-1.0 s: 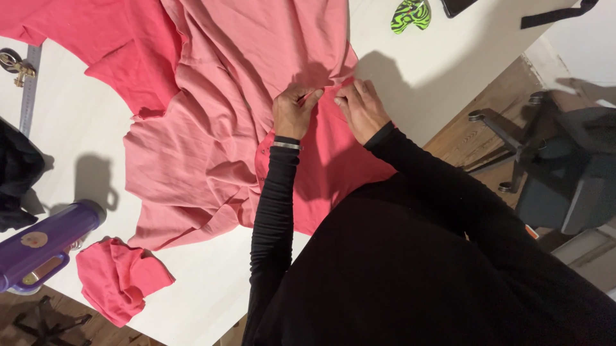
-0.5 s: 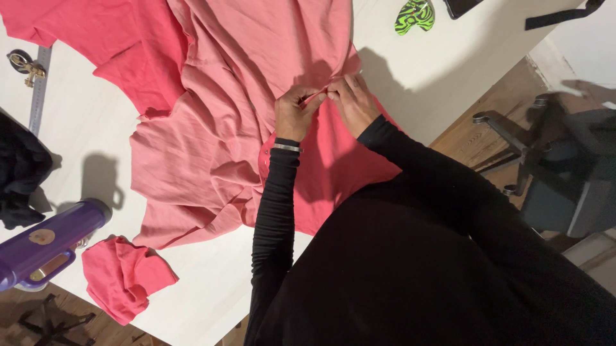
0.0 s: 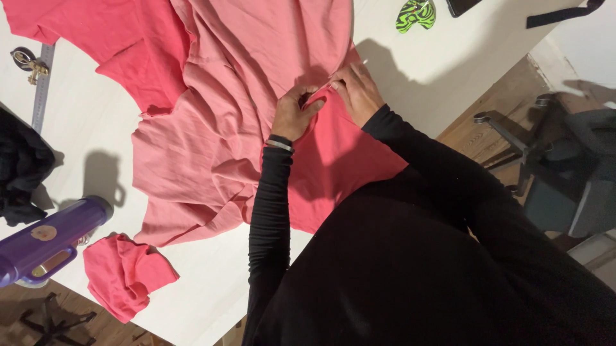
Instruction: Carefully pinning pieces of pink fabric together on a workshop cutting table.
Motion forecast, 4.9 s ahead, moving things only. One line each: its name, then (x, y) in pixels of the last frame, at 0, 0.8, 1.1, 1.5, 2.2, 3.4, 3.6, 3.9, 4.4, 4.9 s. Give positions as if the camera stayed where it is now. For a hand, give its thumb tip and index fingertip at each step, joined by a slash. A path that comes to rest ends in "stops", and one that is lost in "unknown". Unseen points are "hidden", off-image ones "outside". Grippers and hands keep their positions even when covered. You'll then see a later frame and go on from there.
bright coral-pink fabric piece: (332, 159) (331, 159) (329, 162) (333, 162) (344, 153) (339, 103) (343, 100) (348, 108) (352, 99) (352, 102)
large light pink fabric piece: (241, 111) (243, 109) (242, 112) (244, 110) (224, 147) (229, 76) (231, 72) (236, 65) (240, 52) (240, 55)
left hand: (322, 102)/(314, 90) (325, 105)/(327, 100) (322, 104)/(325, 101) (306, 105)/(309, 103) (262, 93)/(267, 90) (296, 61)/(282, 45) (291, 55)/(277, 42) (294, 50)/(285, 42) (302, 50)/(293, 41) (302, 52)/(293, 41)
right hand: (334, 85)/(336, 81) (340, 94)/(343, 90) (340, 105)/(341, 100) (338, 94)/(332, 75) (339, 87)/(331, 69) (323, 23)/(324, 13) (314, 61)/(319, 52) (308, 43)/(302, 37) (322, 33)/(312, 33) (325, 35)/(324, 20)

